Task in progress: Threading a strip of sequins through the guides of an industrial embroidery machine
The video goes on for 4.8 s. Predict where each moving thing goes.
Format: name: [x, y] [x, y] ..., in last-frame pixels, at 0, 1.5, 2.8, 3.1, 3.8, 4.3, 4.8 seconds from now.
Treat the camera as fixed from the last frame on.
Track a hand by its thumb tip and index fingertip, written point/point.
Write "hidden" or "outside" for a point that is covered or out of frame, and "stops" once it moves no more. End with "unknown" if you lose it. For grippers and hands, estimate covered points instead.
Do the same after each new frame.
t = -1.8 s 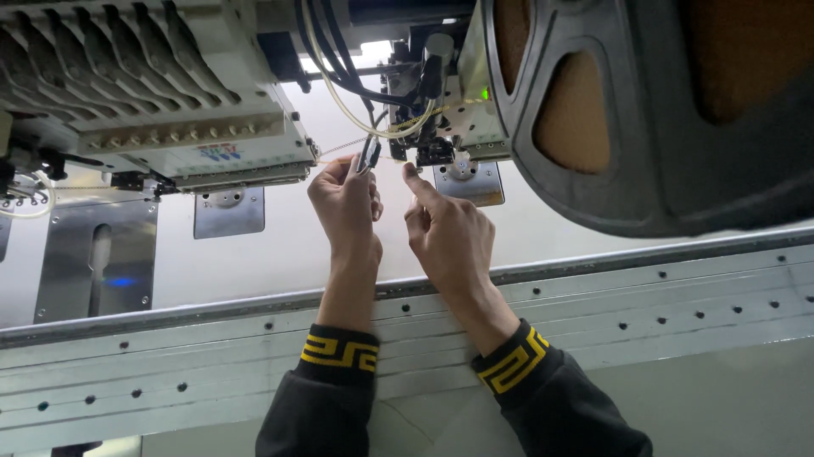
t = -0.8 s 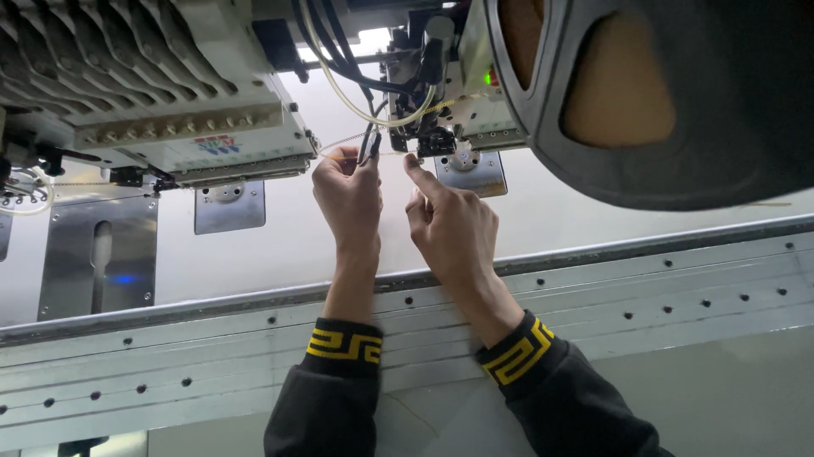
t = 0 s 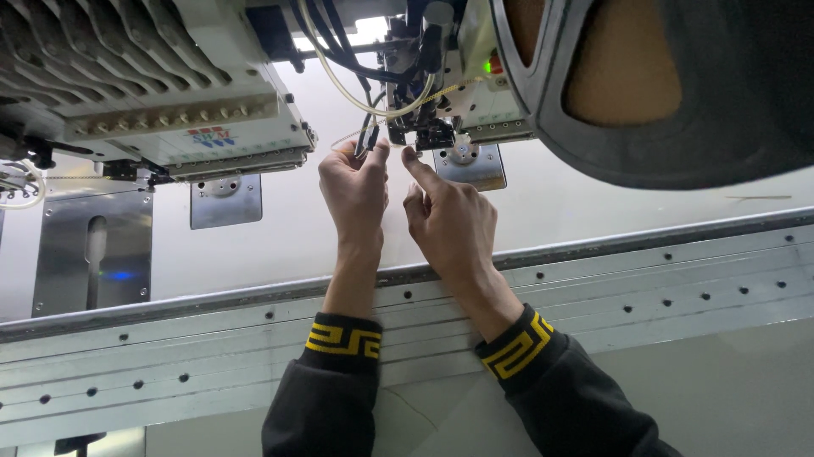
left hand: [381, 143]/[385, 155] [370, 140]/[375, 146] [369, 143]/[371, 150] [366, 143]/[370, 150] [371, 143]/[376, 148] stops

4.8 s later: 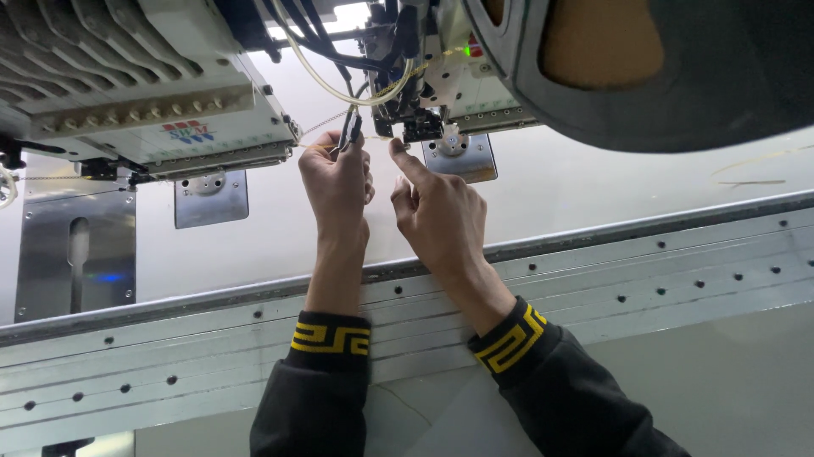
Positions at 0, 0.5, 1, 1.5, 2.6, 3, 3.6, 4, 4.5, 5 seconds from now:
thin gold sequin strip: [333, 118] [332, 117] [333, 122] [328, 129] [324, 142] [322, 129] [323, 138] [322, 128] [326, 130] [330, 120]
left hand: [360, 134]/[366, 142] [357, 137]/[365, 147] [349, 127]/[361, 157] [382, 147]/[379, 161] [408, 137]/[406, 154] [406, 143]/[405, 153] [368, 151]/[369, 164] [359, 147]/[366, 154] [361, 144]/[365, 151] [365, 137]/[365, 149]
right hand: [405, 182]/[392, 144] [404, 184]/[392, 146] [396, 157]/[394, 181] [412, 147]/[405, 158] [424, 139]/[413, 158] [425, 141]/[413, 157] [432, 148]/[419, 156] [395, 179]/[388, 158] [402, 183]/[386, 146] [408, 185]/[387, 151]

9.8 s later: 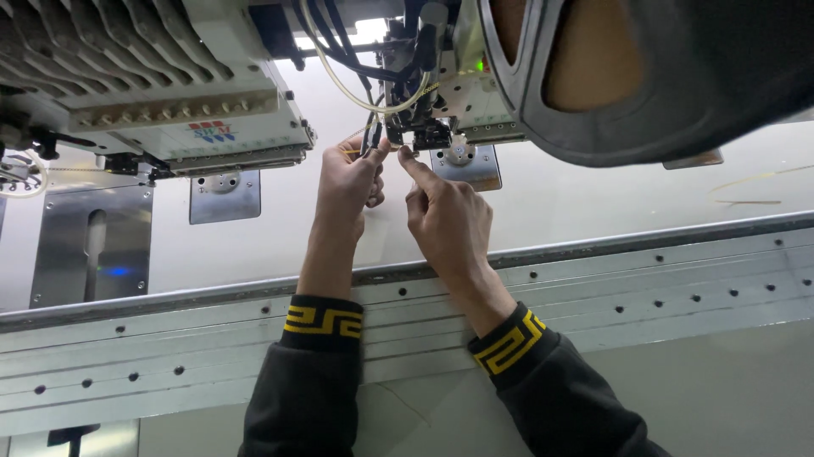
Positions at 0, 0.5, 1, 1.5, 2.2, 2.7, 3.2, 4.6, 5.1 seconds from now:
thin gold sequin strip: [355, 133] [358, 135] [357, 134] [356, 130] [359, 127] [380, 122] [382, 120] [394, 115] [394, 113]
right hand: [418, 185]/[401, 153] [420, 186]/[401, 152] [421, 184]/[401, 153] [418, 185]/[401, 153] [420, 187]/[402, 152] [418, 187]/[402, 152] [419, 186]/[402, 151] [419, 179]/[432, 141] [424, 170]/[424, 136]

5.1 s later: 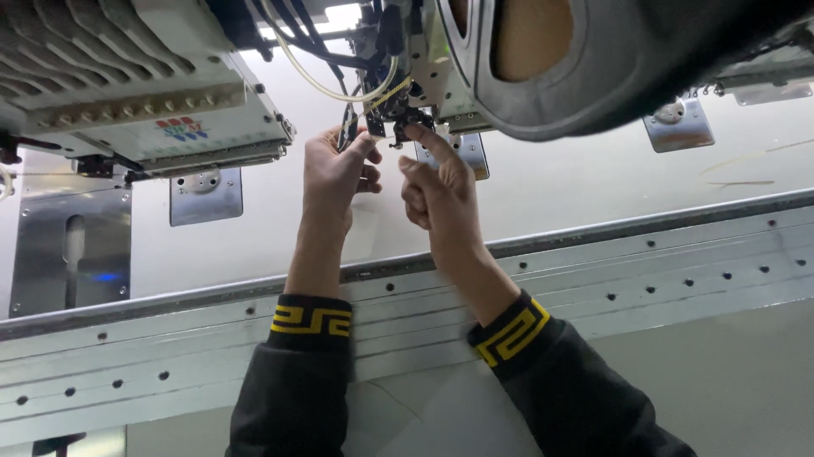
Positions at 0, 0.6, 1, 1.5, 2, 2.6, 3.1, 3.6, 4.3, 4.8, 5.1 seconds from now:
left hand: [371, 135]/[374, 139] [369, 134]/[372, 139] [370, 137]/[373, 140] [367, 136]/[371, 137] [368, 135]/[373, 135] [382, 143]/[380, 141] [387, 138]/[385, 140] stops
right hand: [404, 162]/[405, 128] [392, 173]/[415, 124] [389, 174]/[410, 122] [375, 184]/[413, 119] [379, 181]/[414, 119] [413, 179]/[421, 138] [427, 175]/[432, 127] [435, 175]/[433, 133] [391, 183]/[411, 126] [400, 175]/[420, 126] [399, 178]/[407, 126]

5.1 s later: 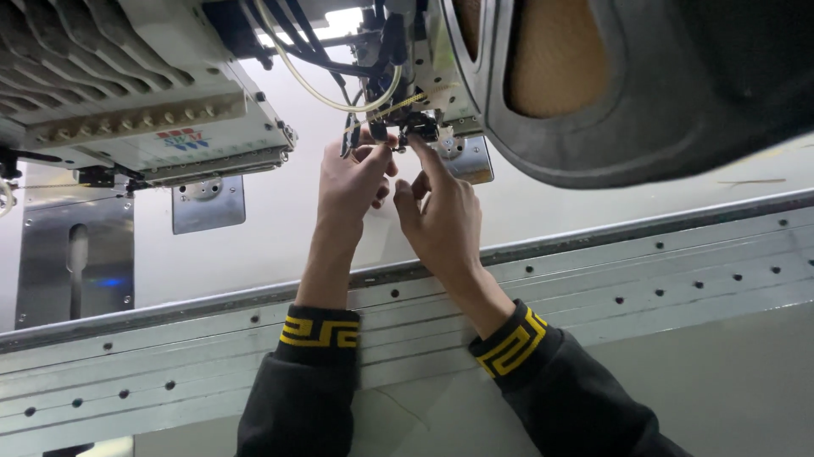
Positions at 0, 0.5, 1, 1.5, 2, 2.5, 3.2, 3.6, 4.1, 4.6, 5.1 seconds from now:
thin gold sequin strip: [379, 114] [383, 128] [384, 129] stops
left hand: [388, 148]/[395, 144] [388, 148]/[394, 139] [388, 150]/[397, 146] [387, 151]/[399, 145] [386, 152]/[397, 146] [380, 162]/[373, 155] [456, 143]/[461, 149] [463, 146]/[466, 153] [465, 155]/[475, 159] [483, 156]/[492, 154] [491, 130]/[497, 113]
right hand: [404, 184]/[411, 131] [396, 189]/[405, 132] [435, 182]/[436, 139] [435, 183]/[434, 136] [427, 177]/[418, 153] [431, 201]/[414, 182] [525, 175]/[508, 162] [525, 176]/[508, 160] [516, 167]/[500, 153] stops

